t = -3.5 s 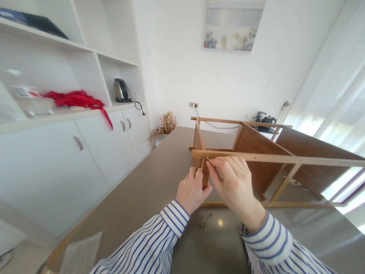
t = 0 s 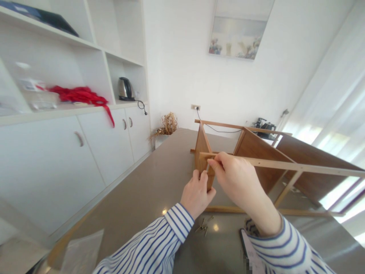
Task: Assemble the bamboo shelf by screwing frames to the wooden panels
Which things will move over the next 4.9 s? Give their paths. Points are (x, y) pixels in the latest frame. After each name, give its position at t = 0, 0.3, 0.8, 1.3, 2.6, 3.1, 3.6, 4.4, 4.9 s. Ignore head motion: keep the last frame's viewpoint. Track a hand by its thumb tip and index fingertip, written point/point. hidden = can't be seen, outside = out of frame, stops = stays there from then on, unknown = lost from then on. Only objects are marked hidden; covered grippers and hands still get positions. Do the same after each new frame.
silver hex key: hidden hidden hidden hidden hidden (300, 252) (298, 252) (250, 205) (215, 166)
right hand: (215, 161)/(218, 169) (214, 161)/(219, 169) (214, 159)/(218, 167) (211, 160)/(217, 164) (214, 164)/(215, 163) (316, 239)/(312, 237) (300, 256)/(307, 270) (260, 217)/(255, 216) (218, 178)/(215, 173)

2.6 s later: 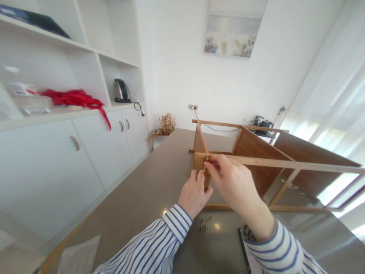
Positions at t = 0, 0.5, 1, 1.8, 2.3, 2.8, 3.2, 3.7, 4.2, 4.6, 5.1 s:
silver hex key: hidden (299, 249) (297, 248) (249, 205) (211, 166) (207, 165) (208, 165) (208, 165) (209, 165) (207, 165) (208, 169)
right hand: (211, 164)/(211, 163) (314, 236)/(311, 233) (299, 253)/(306, 266) (258, 216)/(254, 215) (215, 179)/(212, 174) (212, 174)/(207, 170) (210, 175)/(206, 171) (210, 174)/(207, 170) (210, 171)/(210, 165) (204, 172)/(202, 171) (205, 183)/(201, 170)

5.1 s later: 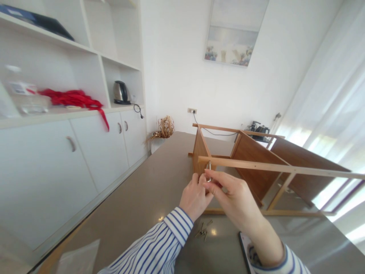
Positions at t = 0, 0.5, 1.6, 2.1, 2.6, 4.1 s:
right hand: (208, 186)/(203, 173) (212, 181)/(208, 172) (215, 185)/(210, 183) (216, 182)/(212, 179) (211, 182)/(205, 174) (214, 183)/(213, 181)

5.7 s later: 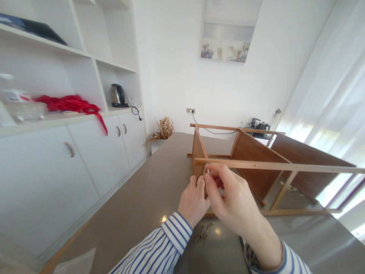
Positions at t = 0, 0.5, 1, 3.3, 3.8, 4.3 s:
right hand: (209, 180)/(206, 170) (214, 184)/(206, 177) (214, 183)/(216, 192) (212, 184)/(206, 176) (205, 187)/(203, 180) (207, 175)/(205, 168)

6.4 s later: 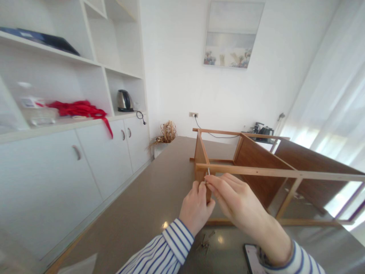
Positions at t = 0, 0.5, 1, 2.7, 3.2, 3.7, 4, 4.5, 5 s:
small metal screw: (208, 168) (208, 168) (208, 168) (198, 161) (198, 161) (198, 161) (198, 161) (203, 168) (203, 169)
silver hex key: (209, 173) (210, 176) (210, 177) (190, 171) (190, 171) (190, 171) (190, 171) (202, 177) (200, 180)
left hand: (204, 197)/(205, 186) (206, 196)/(206, 187) (206, 195)/(206, 190) (198, 190)/(197, 185) (193, 187)/(190, 179) (192, 187)/(190, 178) (193, 190)/(192, 183) (202, 195)/(205, 192) (201, 196)/(202, 187)
right hand: (213, 192)/(206, 181) (215, 186)/(219, 189) (209, 188)/(212, 192) unknown

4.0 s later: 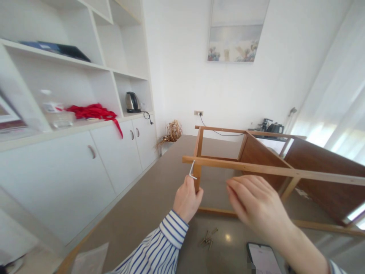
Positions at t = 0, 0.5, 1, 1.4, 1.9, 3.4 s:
bamboo shelf with wooden panels: (267, 172) (271, 176) (272, 177) (270, 175) (275, 176) (277, 176)
small metal screw: (194, 161) (202, 167) stops
silver hex key: (192, 171) (202, 175) (201, 178) hidden hidden hidden
left hand: (196, 188)/(195, 181) (205, 193)/(207, 190) (204, 194)/(205, 185) (207, 195)/(203, 183) (207, 194)/(202, 182) (207, 192)/(201, 182)
right hand: (233, 190)/(229, 186) (204, 186)/(208, 195) (206, 200)/(209, 208) (217, 262)/(217, 272) (230, 253)/(226, 257) (267, 246)/(260, 239)

